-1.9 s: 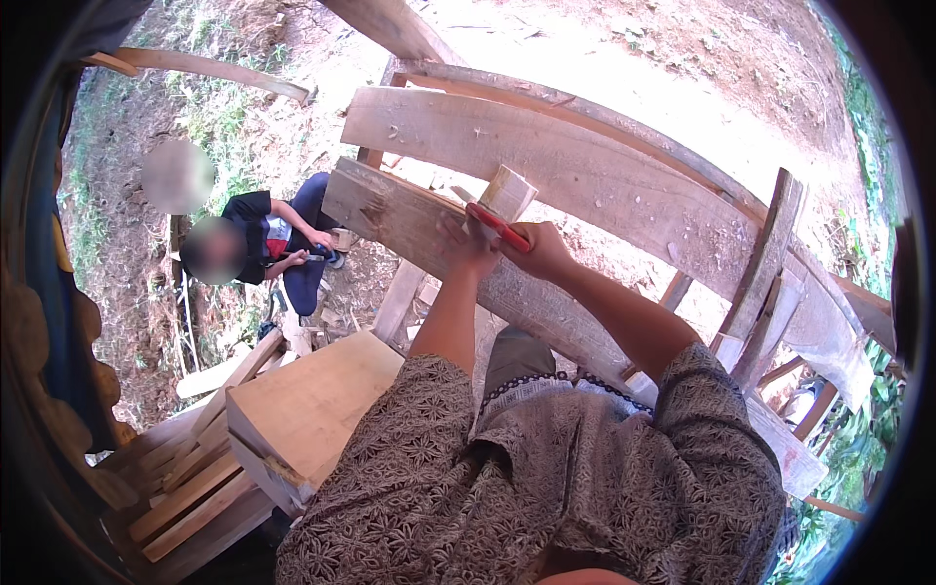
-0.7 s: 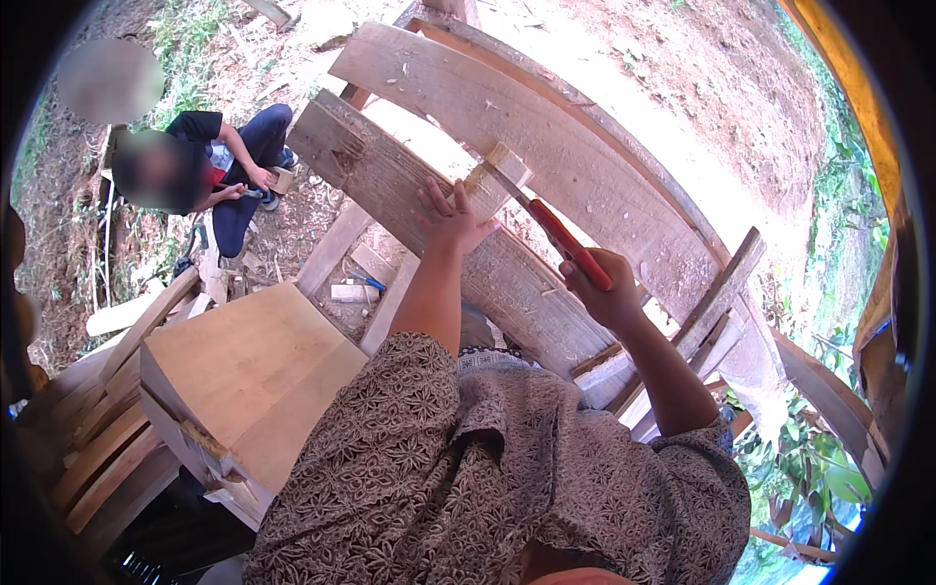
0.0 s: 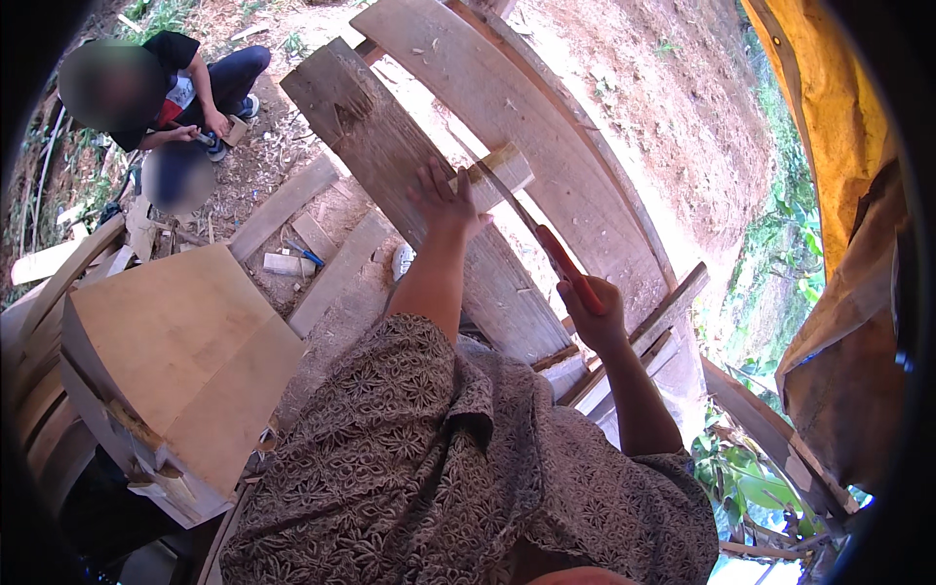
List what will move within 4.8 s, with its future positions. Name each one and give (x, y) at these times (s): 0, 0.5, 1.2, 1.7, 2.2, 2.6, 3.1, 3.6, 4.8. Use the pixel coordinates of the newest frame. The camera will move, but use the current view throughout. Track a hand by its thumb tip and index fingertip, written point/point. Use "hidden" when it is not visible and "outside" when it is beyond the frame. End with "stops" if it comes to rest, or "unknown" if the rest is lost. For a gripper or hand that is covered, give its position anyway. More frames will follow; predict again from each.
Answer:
hand saw with red handle: (521, 212) (563, 240) (488, 172) (495, 176) (509, 193) (475, 155) (449, 136) (452, 140) (485, 158)
small pale wooden block: (496, 177) (499, 177) (493, 178) (498, 162) (494, 180) (503, 162) (502, 152) (509, 161) (489, 170)
left hand: (489, 215)/(457, 168) (491, 213)/(460, 165) (491, 213)/(458, 166) (470, 168)/(459, 164) (467, 175)/(454, 163) (463, 166)/(452, 161) (469, 166)/(451, 156) (468, 167)/(451, 157) (458, 172)/(443, 167)
right hand: (560, 284)/(571, 301) (637, 307)/(638, 303) (510, 187)/(511, 171) (516, 201)/(516, 183) (539, 234)/(538, 204) (484, 175)/(483, 151) (437, 138)/(449, 140) (441, 142)/(446, 139) (493, 196)/(497, 171)

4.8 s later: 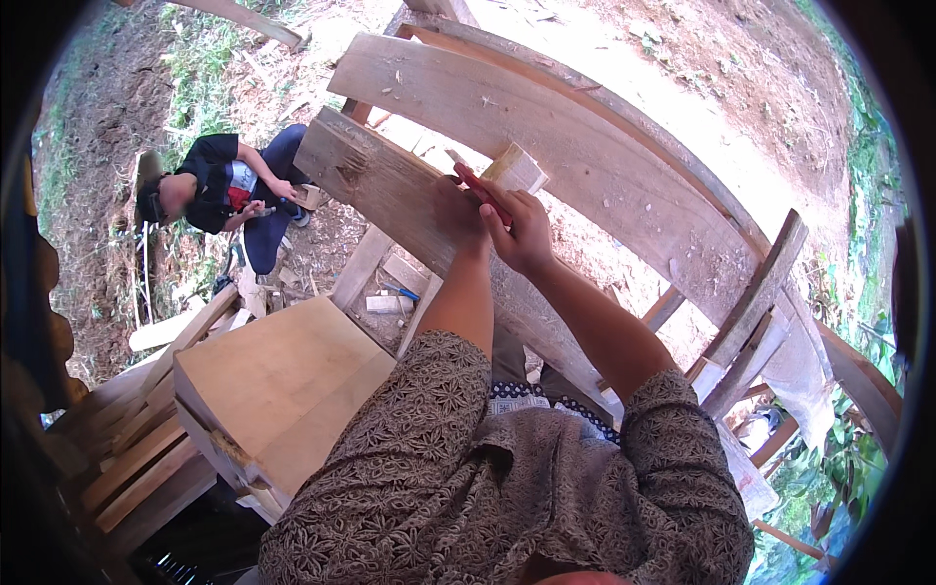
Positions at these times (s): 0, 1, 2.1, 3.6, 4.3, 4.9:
hand saw with red handle: (462, 173) (468, 183) (477, 167) (503, 224) (520, 222) (546, 238)
small pale wooden block: (510, 175) (516, 183) (518, 191) (529, 193) (523, 187) (520, 188)
left hand: (478, 189)/(461, 189) (494, 198)/(471, 195) (485, 200)/(479, 193) (501, 197)/(490, 197) (489, 190)/(478, 191) (484, 197)/(472, 191)
right hand: (485, 209)/(483, 181) (507, 220)/(498, 198) (540, 232)/(546, 240) (544, 275)/(572, 294) (551, 277)/(568, 285) (576, 287)/(589, 280)

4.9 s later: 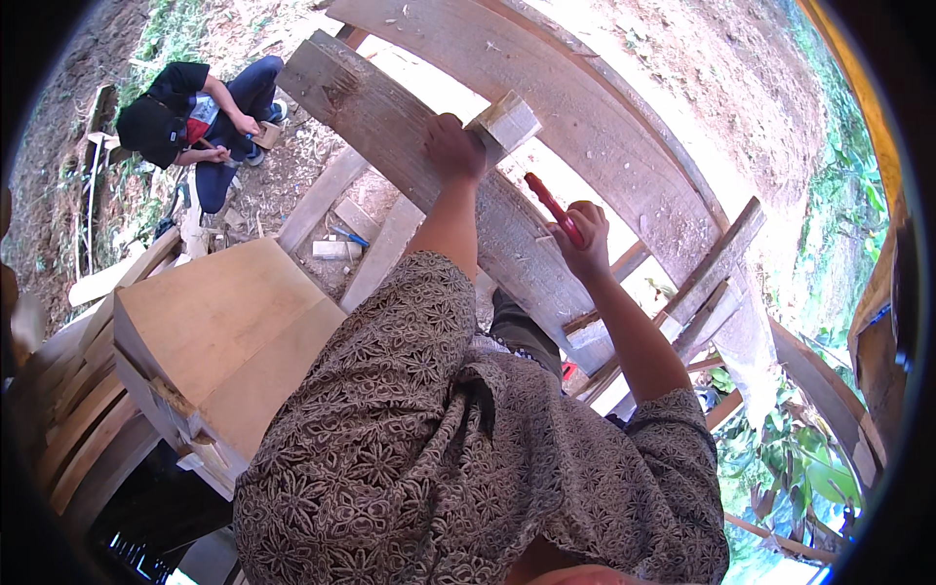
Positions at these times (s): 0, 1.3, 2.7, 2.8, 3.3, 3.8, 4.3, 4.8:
hand saw with red handle: (525, 175) (646, 299) (592, 253) (565, 239) (506, 184) (509, 182) (489, 162) (465, 121)
small pale wooden block: (502, 129) (463, 157) (464, 113) (468, 111) (474, 114) stops
left hand: (465, 131)/(453, 125) (436, 167)/(446, 146) (461, 148)/(431, 112) (467, 146)/(437, 112) (460, 142)/(446, 108) (462, 147)/(443, 112) (458, 116)/(445, 104) (451, 119)/(438, 111)
right hand: (550, 225)/(562, 220) (596, 377)/(585, 373) (586, 350)/(580, 341) (574, 342)/(570, 333) (536, 274)/(548, 277) (538, 266)/(553, 268) (535, 266)/(539, 258) (499, 195)/(525, 206)

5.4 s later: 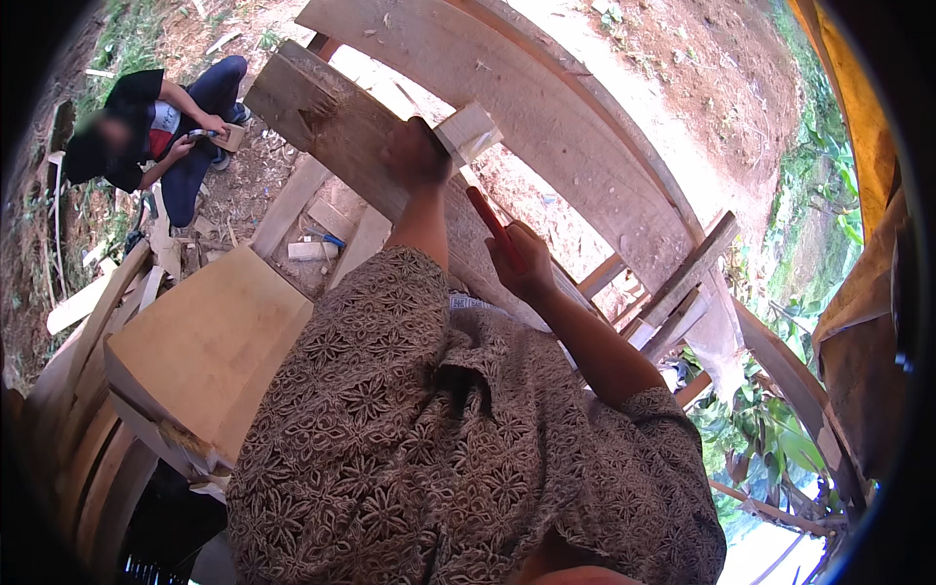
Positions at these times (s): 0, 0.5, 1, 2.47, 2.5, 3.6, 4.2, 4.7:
hand saw with red handle: (467, 183) (483, 191) (473, 171) (430, 138) (428, 138) (492, 183) (438, 130) (452, 142)
small pale wooden block: (464, 136) (457, 132) (448, 130) (478, 137) (476, 136) (474, 139) (484, 130) (476, 131)
left hand: (438, 136)/(420, 129) (420, 129)/(411, 127) (408, 136)/(399, 134) (436, 142)/(430, 139) (433, 142)/(427, 139) (422, 138)/(410, 131) (442, 151)/(431, 142) (433, 142)/(418, 141)
right hand: (487, 241)/(503, 246) (506, 241)/(518, 237) (497, 226)/(512, 231) (436, 173)/(457, 191) (427, 176)/(449, 193) (531, 243)/(548, 258) (457, 169)/(470, 185) (477, 192)/(495, 200)

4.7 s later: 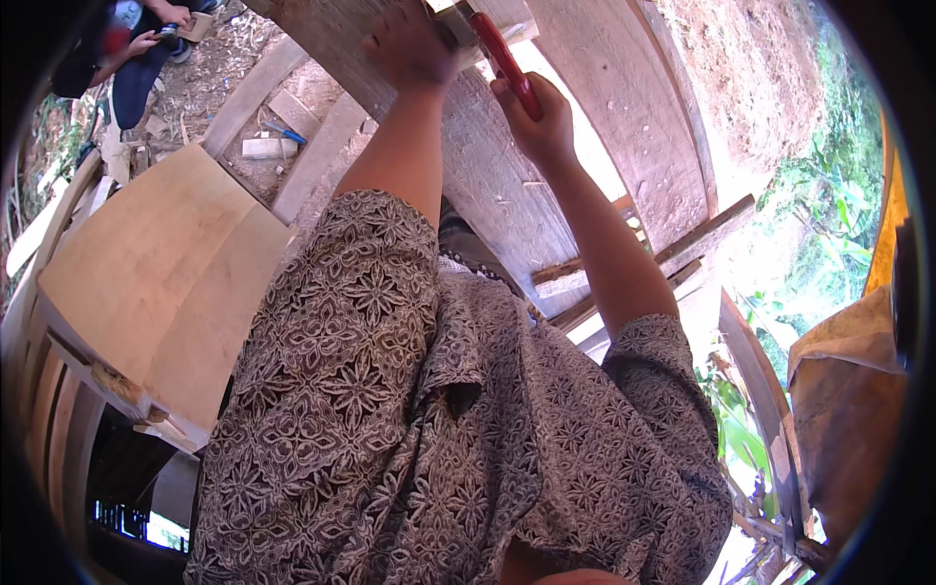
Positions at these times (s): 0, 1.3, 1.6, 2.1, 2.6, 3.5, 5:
hand saw with red handle: (471, 20) (468, 14) (488, 29) (570, 101) (469, 8) (554, 95) (578, 114)
left hand: (440, 24)/(420, 21) (439, 21)/(422, 20) (437, 19)/(418, 12) (455, 36)/(441, 23) (446, 30)/(429, 19) (449, 37)/(437, 26) (455, 25)/(445, 19)
right hand: (491, 87)/(511, 102) (486, 70)/(495, 72) (522, 110)/(528, 117) (631, 211)/(629, 236) (482, 54)/(498, 71) (616, 210)/(614, 235) (619, 253)/(624, 263)

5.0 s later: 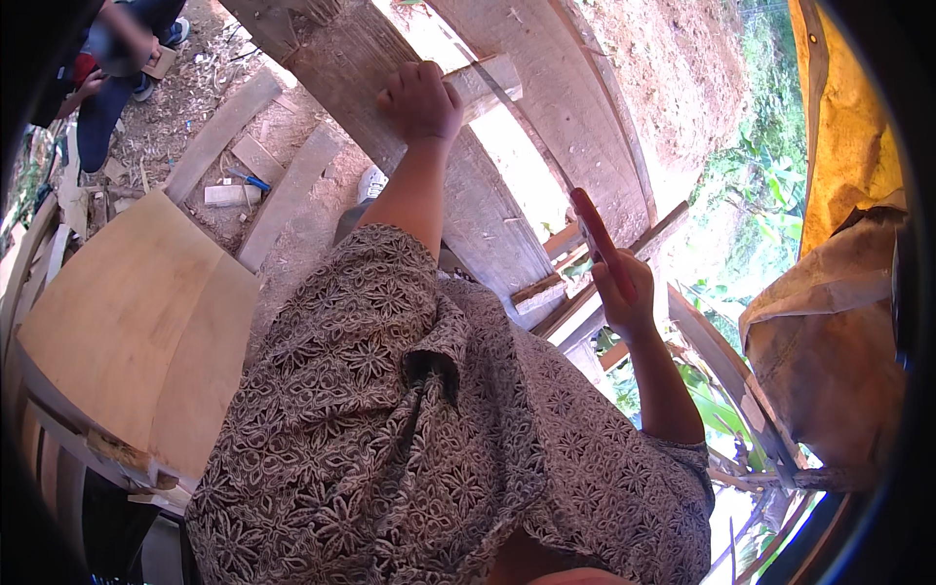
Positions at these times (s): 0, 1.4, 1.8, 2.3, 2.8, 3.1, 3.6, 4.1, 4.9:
hand saw with red handle: (556, 164) (458, 46) (457, 48) (464, 53) (450, 46) (471, 59) (521, 94) (580, 180) (531, 138)
small pale wooden block: (480, 88) (466, 103) (464, 101) (455, 102) (469, 93) (474, 94) (477, 92) (481, 91) (485, 97)
right hand: (594, 266)/(597, 273) (467, 55)/(467, 46) (479, 75)/(472, 53) (477, 82)/(477, 52) outside/(426, 10) outside (565, 140)/(566, 114) (627, 279)/(632, 231) (554, 202)/(564, 155)

